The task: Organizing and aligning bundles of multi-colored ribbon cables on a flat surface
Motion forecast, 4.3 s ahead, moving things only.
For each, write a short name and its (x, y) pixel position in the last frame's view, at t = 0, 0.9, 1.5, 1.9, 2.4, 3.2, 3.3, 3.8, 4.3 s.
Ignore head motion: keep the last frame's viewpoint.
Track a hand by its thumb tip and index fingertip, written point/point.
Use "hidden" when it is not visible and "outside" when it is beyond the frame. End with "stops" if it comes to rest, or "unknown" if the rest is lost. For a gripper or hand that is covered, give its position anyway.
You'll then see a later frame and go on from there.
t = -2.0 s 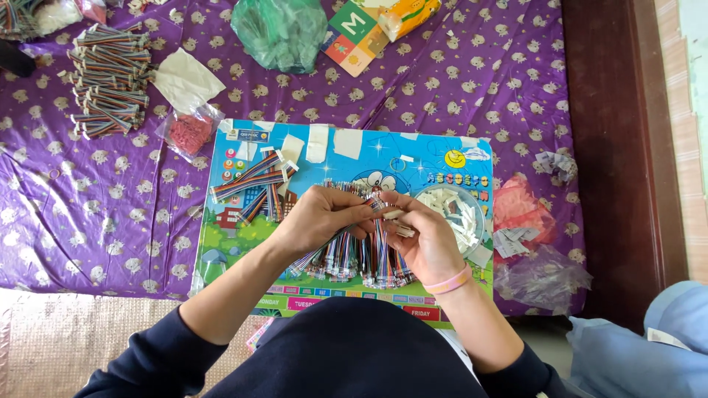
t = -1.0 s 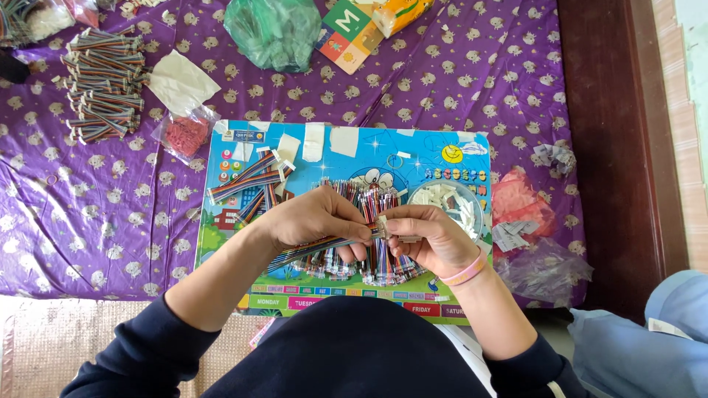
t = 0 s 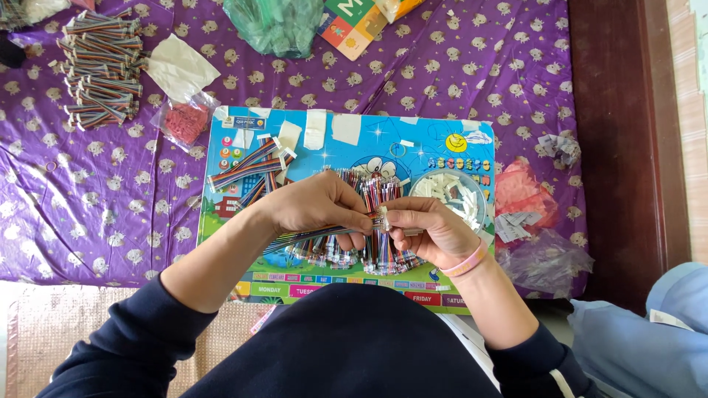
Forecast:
multi-colored ribbon cable: (323, 231) (320, 226) (321, 223) (328, 220) (329, 223) (333, 218) (337, 220) (336, 224) (331, 222)
small white plastic connector: (384, 218) (379, 211) (380, 208) hidden hidden (390, 204) (389, 207) (387, 208) (387, 197)
left hand: (371, 229)/(373, 231) (367, 225)/(371, 225) (368, 221)/(370, 222) (371, 203)/(374, 209) (375, 204)/(377, 214) (373, 193)/(377, 201) (377, 199)/(382, 206) (380, 199)/(382, 207) (372, 194)/(376, 199)
right hand: (390, 216)/(381, 209) (386, 214)/(378, 204) (388, 212)/(377, 201) (391, 199)/(383, 196) (388, 195)/(383, 196) (391, 186)/(381, 194) (390, 188)/(383, 194) (388, 183)/(381, 193) (398, 200)/(389, 189)

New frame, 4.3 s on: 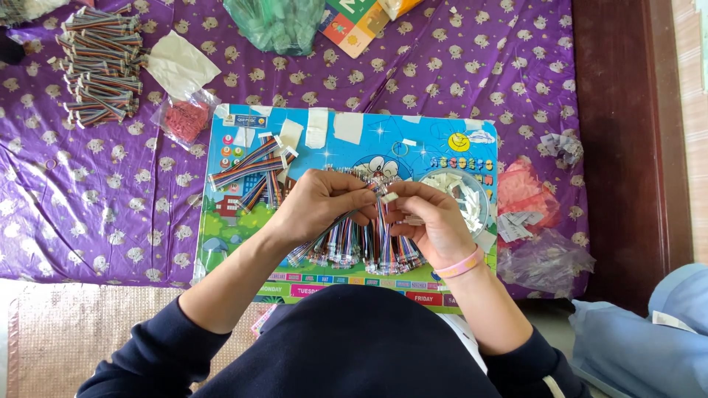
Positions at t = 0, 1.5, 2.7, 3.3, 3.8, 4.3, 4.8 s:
multi-colored ribbon cable: (333, 224) (329, 219) (331, 223) (337, 221) (333, 206) (339, 206) (329, 205)
left hand: (375, 196)/(378, 201) (374, 218)/(376, 219) (376, 214)/(377, 221) (363, 204)/(365, 221) (368, 202)/(362, 215) (370, 202)/(358, 216) (365, 195)/(357, 209)
right hand: (400, 201)/(391, 190) (398, 208)/(386, 196) (387, 209)/(383, 202) (383, 213)/(381, 211) (386, 203)/(383, 198) (389, 202)/(386, 197) (382, 204)/(379, 200)

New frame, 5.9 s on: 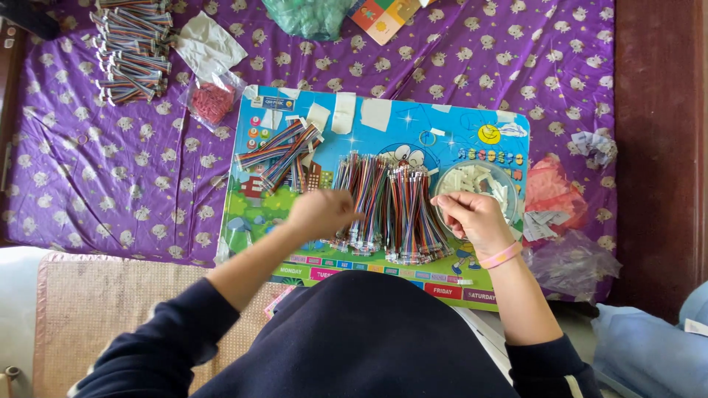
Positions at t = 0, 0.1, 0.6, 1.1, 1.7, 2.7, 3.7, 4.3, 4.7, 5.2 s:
multi-colored ribbon cable: hidden hidden (380, 192) (376, 158) (369, 166) (379, 226) (374, 228) (373, 227) (357, 207) (361, 224)
left hand: (363, 215)/(348, 219) (364, 234)/(344, 228) (380, 219)/(374, 215) (389, 199)/(392, 208) (360, 125)/(371, 127) (413, 191)/(412, 198) (400, 195)/(397, 201) (405, 194)/(403, 205) (395, 173)/(397, 179) (404, 209)/(407, 213)
right hand: (438, 198)/(436, 209) (433, 198)/(429, 207) (374, 212)/(372, 222) (387, 212)/(382, 219) (387, 216)/(397, 241) (409, 162)/(405, 172) (401, 160)/(402, 188) (405, 160)/(414, 206) (425, 179)/(405, 160) (420, 182)/(404, 171)

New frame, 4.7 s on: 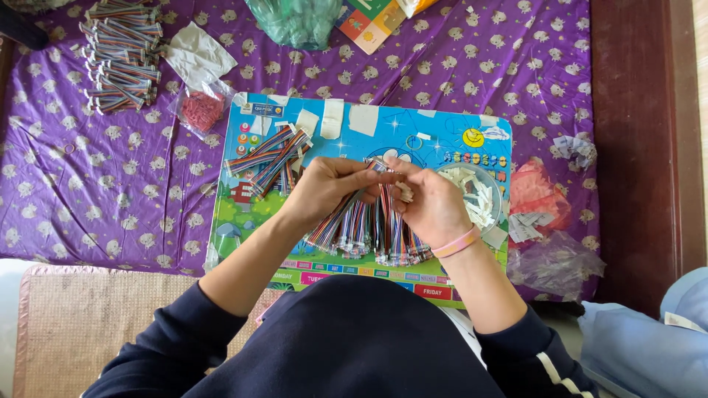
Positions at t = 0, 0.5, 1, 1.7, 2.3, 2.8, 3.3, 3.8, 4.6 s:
multi-colored ribbon cable: (344, 207) (348, 224) (351, 218) (342, 215) (335, 211) (333, 215) (333, 216) (334, 208) (341, 203)
small white plastic connector: (405, 192) (411, 200) (405, 206) (395, 202) (395, 205) (392, 202) (389, 203) (392, 200) (396, 192)
left hand: (379, 173)/(382, 179) (389, 207)/(393, 211) (391, 199)/(393, 204) (385, 207)/(388, 209) (380, 217)/(381, 217) (378, 216)/(380, 220) (380, 214)/(382, 219) (376, 209)/(381, 219) (379, 183)/(381, 195)
right hand: (409, 179)/(390, 161) (405, 182)/(390, 172) (406, 189)/(396, 161) (395, 206)/(388, 197) (402, 204)/(392, 195) (400, 204)/(393, 197) (388, 208)/(388, 201) (387, 201)/(388, 198) (394, 196)/(392, 192)

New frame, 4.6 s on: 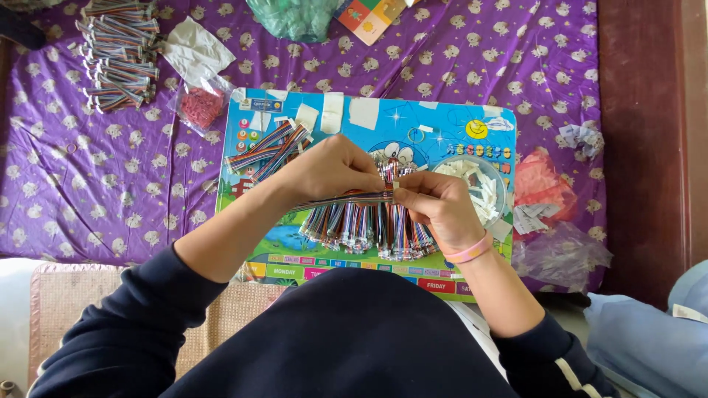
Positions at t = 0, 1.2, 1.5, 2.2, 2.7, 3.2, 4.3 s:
multi-colored ribbon cable: (341, 199) (282, 169) (289, 170) stops
multi-colored ribbon cable: hidden hidden hidden (405, 203) (409, 199) (427, 179) (500, 194)
small white plastic connector: (396, 188) (313, 146) (319, 147) stops
left hand: (379, 178)/(382, 191) (313, 156)/(308, 133) (380, 210)/(380, 213) (397, 212)/(398, 226) (416, 216)/(413, 222) (427, 181)/(427, 193) (416, 187)/(405, 190)
right hand: (395, 191)/(393, 187) (385, 246)/(415, 241) (395, 242)/(416, 240) (416, 226)/(417, 246) (418, 223)/(417, 233) (434, 199)/(427, 216) (499, 198)/(496, 207)

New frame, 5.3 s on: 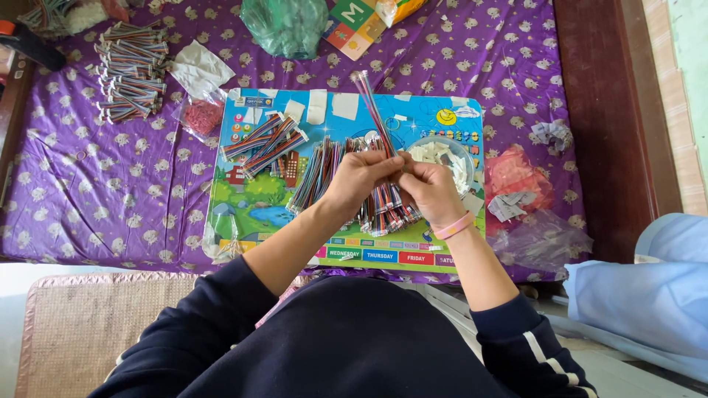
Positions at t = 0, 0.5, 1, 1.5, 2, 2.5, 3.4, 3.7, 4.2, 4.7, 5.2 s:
multi-colored ribbon cable: (378, 122) (380, 119) (372, 130) (369, 146) (377, 186) (373, 183) (366, 184) (362, 184) (349, 172) stops
small white plastic connector: hidden hidden hidden hidden hidden hidden hidden hidden (409, 164) (402, 150) (408, 152)
left hand: (400, 157)/(405, 167) (400, 151)/(409, 160) (379, 120)/(387, 129) (357, 88)/(364, 94) (398, 153)/(395, 159) (391, 157)/(381, 161) (390, 158)/(379, 163) (386, 152)/(383, 158) (383, 140)/(385, 147) (387, 156)/(390, 159) (388, 155)/(391, 158)
right hand: (396, 177)/(396, 194) (398, 177)/(400, 189) (392, 180)/(393, 192) (382, 187)/(378, 198) (398, 128)/(400, 149) (394, 128)/(404, 161) (393, 130)/(405, 164) (388, 129)/(388, 143) (408, 153)/(396, 140) (400, 155)/(392, 134) (399, 158)/(396, 147)

